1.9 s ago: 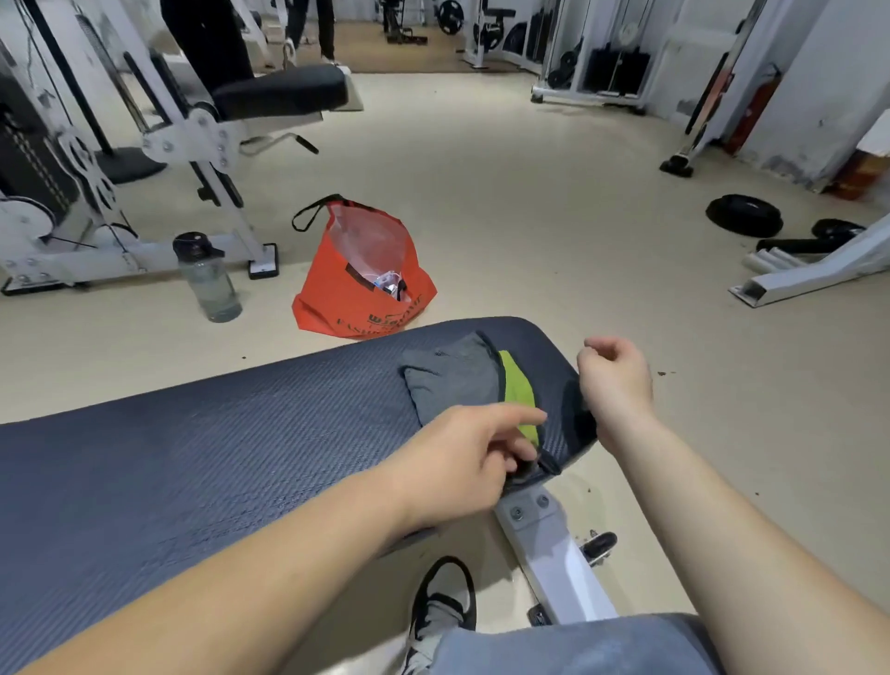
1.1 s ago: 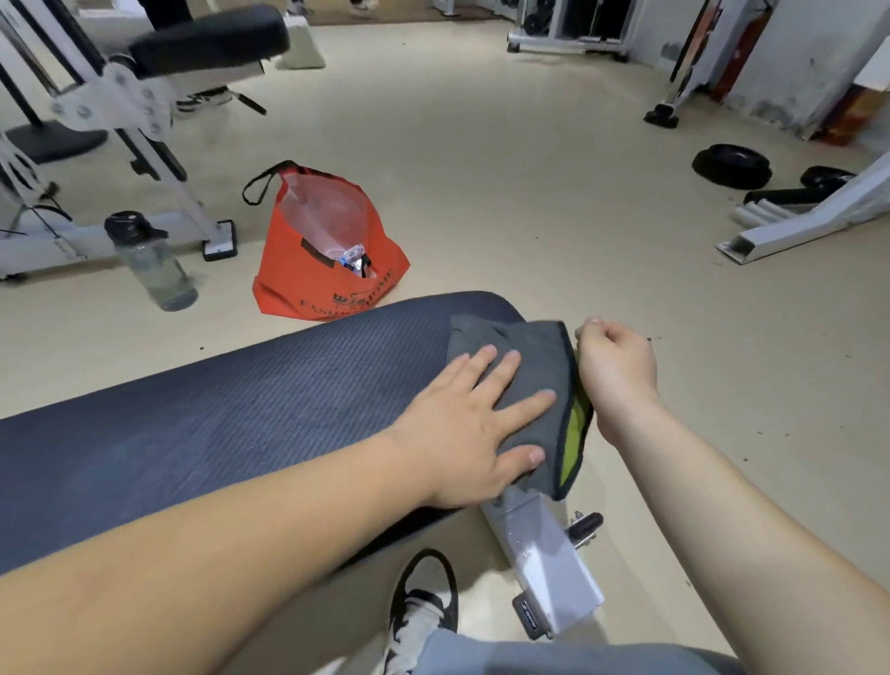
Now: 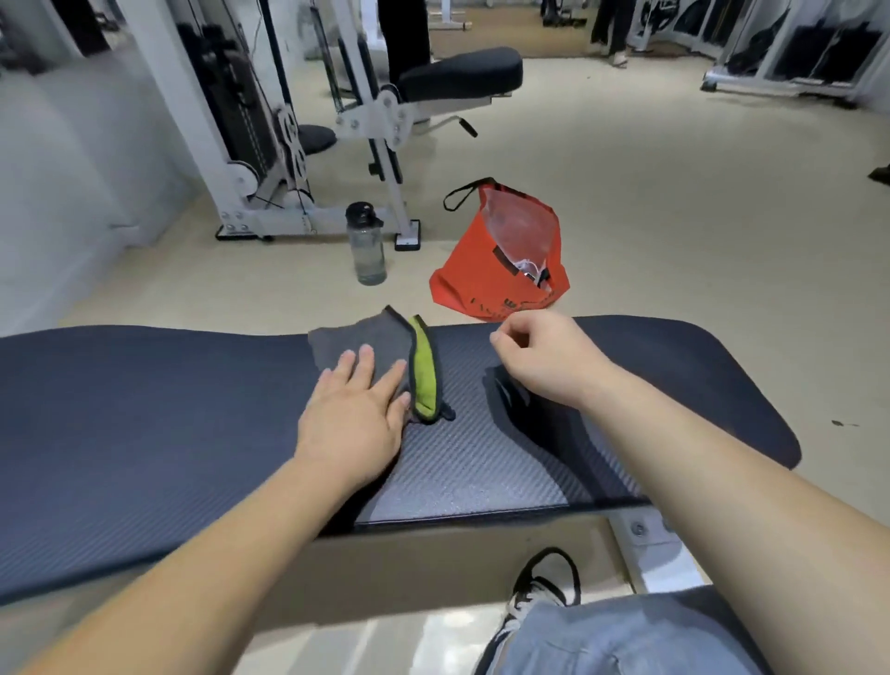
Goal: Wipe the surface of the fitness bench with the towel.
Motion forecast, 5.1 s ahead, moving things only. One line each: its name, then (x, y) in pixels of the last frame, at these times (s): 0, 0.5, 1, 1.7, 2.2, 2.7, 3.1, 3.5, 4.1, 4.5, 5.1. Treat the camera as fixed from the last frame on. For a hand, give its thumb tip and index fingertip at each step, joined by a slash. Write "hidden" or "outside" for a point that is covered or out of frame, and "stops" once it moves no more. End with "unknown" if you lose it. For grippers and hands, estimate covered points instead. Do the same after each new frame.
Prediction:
gray and green towel: (380, 362) (247, 415) (335, 363) (113, 471) (161, 385) (35, 393) outside outside outside outside (50, 432)
left hand: (406, 392)/(401, 359) (266, 458)/(269, 425) (356, 399)/(361, 364) (147, 519)/(143, 484) (193, 416)/(193, 378) (57, 420)/(63, 394) outside outside outside (25, 363)/(37, 342) outside
right hand: (496, 333)/(500, 357) (347, 346)/(354, 362) (378, 337)/(376, 345) (162, 401)/(174, 412) (250, 346)/(250, 343) (144, 381)/(144, 386) outside/(11, 454) outside outside (65, 329)/(82, 329) (19, 484)/(78, 412)

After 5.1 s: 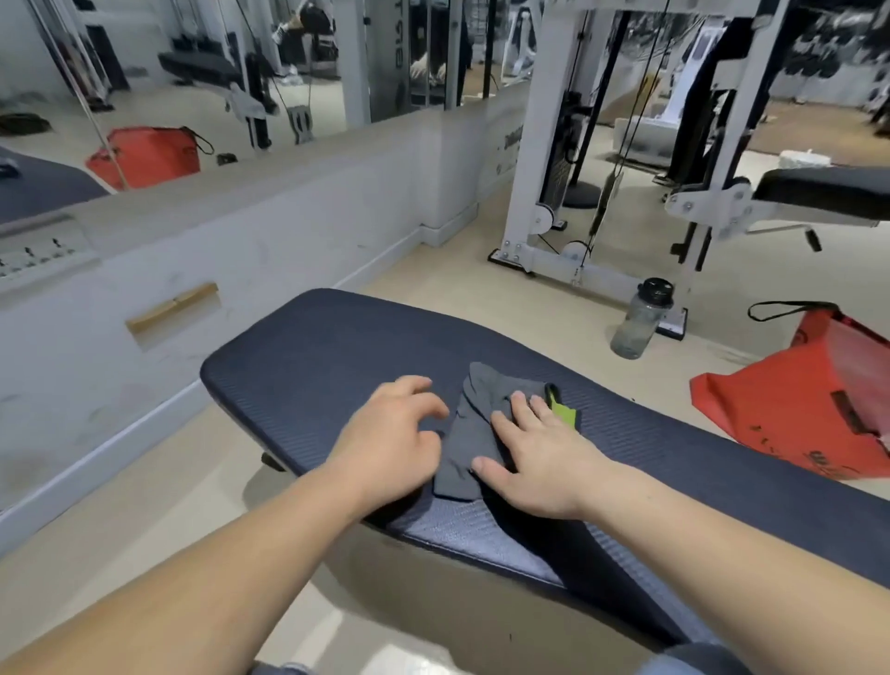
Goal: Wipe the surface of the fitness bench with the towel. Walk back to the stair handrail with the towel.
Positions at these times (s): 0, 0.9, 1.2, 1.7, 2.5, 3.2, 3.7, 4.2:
gray and green towel: (494, 422) (437, 355) (452, 448) (544, 460) outside hidden hidden hidden
left hand: (422, 430)/(449, 411) (343, 416)/(368, 397) (405, 416)/(432, 397) (503, 408)/(544, 391) unknown
right hand: (474, 458)/(496, 408) (421, 378)/(431, 355) (443, 466)/(451, 440) (565, 417)/(572, 459) outside unknown

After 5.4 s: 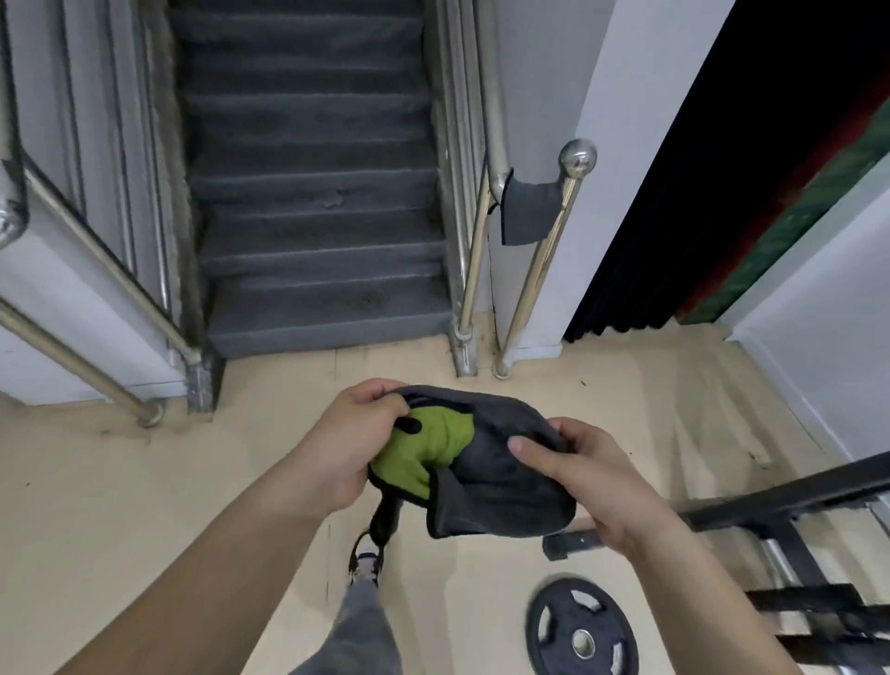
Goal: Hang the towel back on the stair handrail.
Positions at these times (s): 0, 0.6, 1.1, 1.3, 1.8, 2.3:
gray and green towel: (470, 462) (545, 231) (586, 165) (560, 165) (534, 160) (536, 165)
left hand: (405, 412)/(424, 397) (564, 199)/(574, 178) (581, 167)/(605, 140) (556, 156)/(571, 149) (528, 135)/(529, 135) (541, 150)/(542, 153)
right hand: (506, 444)/(516, 443) (561, 232)/(550, 229) (623, 150)/(587, 154) (569, 150)/(558, 159) (547, 171)/(552, 177) (569, 177)/(565, 185)

